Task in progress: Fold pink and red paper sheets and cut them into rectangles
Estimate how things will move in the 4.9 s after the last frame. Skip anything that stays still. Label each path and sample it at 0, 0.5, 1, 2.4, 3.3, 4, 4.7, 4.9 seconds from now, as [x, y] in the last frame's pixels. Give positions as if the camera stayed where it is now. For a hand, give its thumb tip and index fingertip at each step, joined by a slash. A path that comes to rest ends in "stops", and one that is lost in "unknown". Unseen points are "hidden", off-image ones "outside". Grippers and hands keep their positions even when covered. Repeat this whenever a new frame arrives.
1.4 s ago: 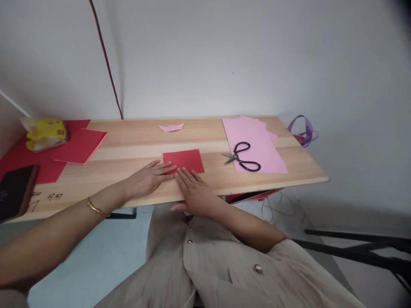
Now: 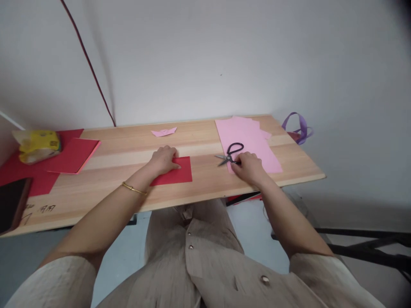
black-handled scissors: [233, 158] [220, 162] [204, 169] [200, 175] [199, 181] [192, 184] [182, 187] [183, 187]
left hand: [178, 167]/[175, 160] [177, 167]/[175, 165] [177, 167]/[175, 164] [180, 181]/[189, 174] [180, 179]/[189, 173] [180, 178]/[189, 170] [179, 174]/[187, 162] [179, 174]/[187, 162]
right hand: [233, 164]/[236, 163] [223, 170]/[218, 162] [206, 175]/[201, 171] [205, 182]/[198, 178] [202, 189]/[196, 183] [195, 194]/[189, 187] [186, 198]/[179, 189] [185, 198]/[179, 190]

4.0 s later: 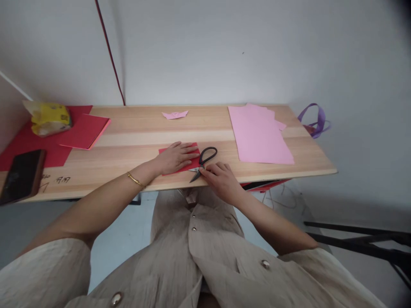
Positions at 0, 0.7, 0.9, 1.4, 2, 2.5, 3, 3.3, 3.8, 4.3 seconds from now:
black-handled scissors: [204, 167] [194, 168] [195, 168] [192, 169] [189, 170] [185, 172] [202, 163] [242, 139] stops
left hand: [190, 161]/[199, 155] [189, 156]/[198, 146] [189, 157]/[198, 146] [187, 157]/[197, 147] [173, 162]/[181, 159] [173, 162]/[181, 159] [172, 162]/[179, 158] [174, 158]/[172, 148] [174, 161]/[172, 151] [176, 161]/[176, 156]
right hand: [205, 177]/[199, 170] [195, 180]/[189, 172] [195, 180]/[189, 173] [193, 181]/[187, 173] [191, 182]/[184, 174] [184, 183]/[178, 175] [205, 174]/[196, 167] [239, 143]/[235, 139] [215, 153]/[211, 146] [198, 152]/[196, 150]

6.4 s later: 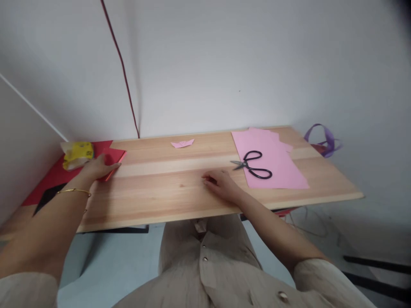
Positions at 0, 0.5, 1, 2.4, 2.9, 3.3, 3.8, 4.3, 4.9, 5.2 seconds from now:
black-handled scissors: [251, 165] [250, 164] [282, 158] [313, 164] stops
pink paper sheet: [267, 159] [267, 159] [267, 159] [267, 158] [269, 157] [258, 171] [206, 203] [204, 198] [202, 191] [204, 198]
right hand: [206, 182]/[203, 181] [253, 169]/[247, 159] [280, 161]/[283, 151] [297, 169]/[295, 161] [270, 184]/[266, 177] [275, 192]/[269, 190] [246, 203]/[242, 203] [241, 194]/[242, 197] [225, 183]/[235, 187] [223, 184]/[230, 188]

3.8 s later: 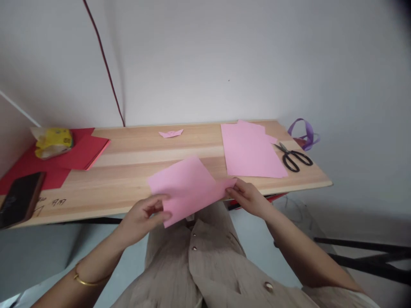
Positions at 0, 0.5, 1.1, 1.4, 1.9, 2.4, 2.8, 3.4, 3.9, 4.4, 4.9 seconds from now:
pink paper sheet: [189, 190] [187, 185] [186, 179] [189, 186] [189, 197] [190, 202] [193, 196] [189, 188] stops
left hand: [171, 216]/[172, 201] [156, 191]/[154, 209] [166, 169]/[171, 173] [156, 142]/[158, 153] [184, 188]/[180, 180] [182, 193]/[179, 185] [172, 188]/[173, 188] [164, 179]/[160, 181] stops
right hand: [229, 190]/[225, 191] [225, 182]/[226, 185] [211, 172]/[220, 176] [209, 173]/[216, 177] [212, 181]/[214, 175] [209, 180]/[214, 185] [217, 171]/[220, 177] [217, 171]/[217, 173] [216, 171]/[218, 177] stops

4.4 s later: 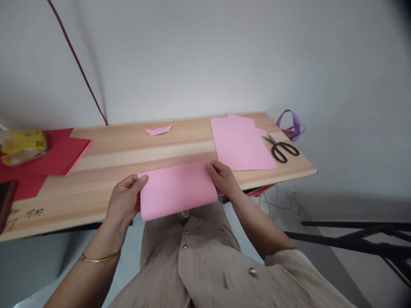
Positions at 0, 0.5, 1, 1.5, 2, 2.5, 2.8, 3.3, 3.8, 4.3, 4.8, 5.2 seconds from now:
pink paper sheet: [177, 190] [179, 189] [178, 190] [177, 189] [173, 173] [173, 166] stops
left hand: [150, 178]/[144, 182] [147, 179]/[144, 182] [145, 179]/[142, 184] [145, 179]/[142, 182] [143, 161]/[140, 168] [147, 156]/[147, 158] [156, 155]/[163, 151] [161, 159]/[168, 158] [160, 183]/[168, 156] [157, 187]/[167, 154] [151, 192]/[152, 156] [203, 230]/[193, 183]
right hand: [208, 166]/[210, 174] [206, 167]/[208, 173] [205, 168]/[208, 174] [205, 168]/[207, 174] [198, 153]/[202, 161] [195, 151]/[197, 150] [191, 152]/[183, 151] [180, 154]/[184, 157] [181, 170]/[182, 153] [187, 183]/[181, 153] [189, 184]/[182, 152] [190, 180]/[182, 153]

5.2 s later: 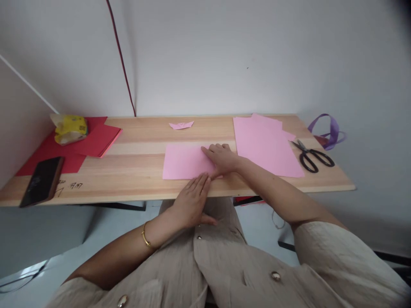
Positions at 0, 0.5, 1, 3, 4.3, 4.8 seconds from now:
black-handled scissors: [311, 156] [311, 156] [311, 156] hidden [231, 182] [227, 183]
pink paper sheet: [193, 162] [195, 162] [195, 162] [188, 169] [186, 169] [184, 169]
left hand: [218, 227]/[212, 179] [186, 217]/[177, 181] [186, 210]/[181, 181] [191, 157]/[190, 152] [193, 160]/[195, 150] [200, 176]/[206, 165]
right hand: [208, 176]/[202, 148] [206, 179]/[202, 148] [214, 180]/[212, 152] unknown

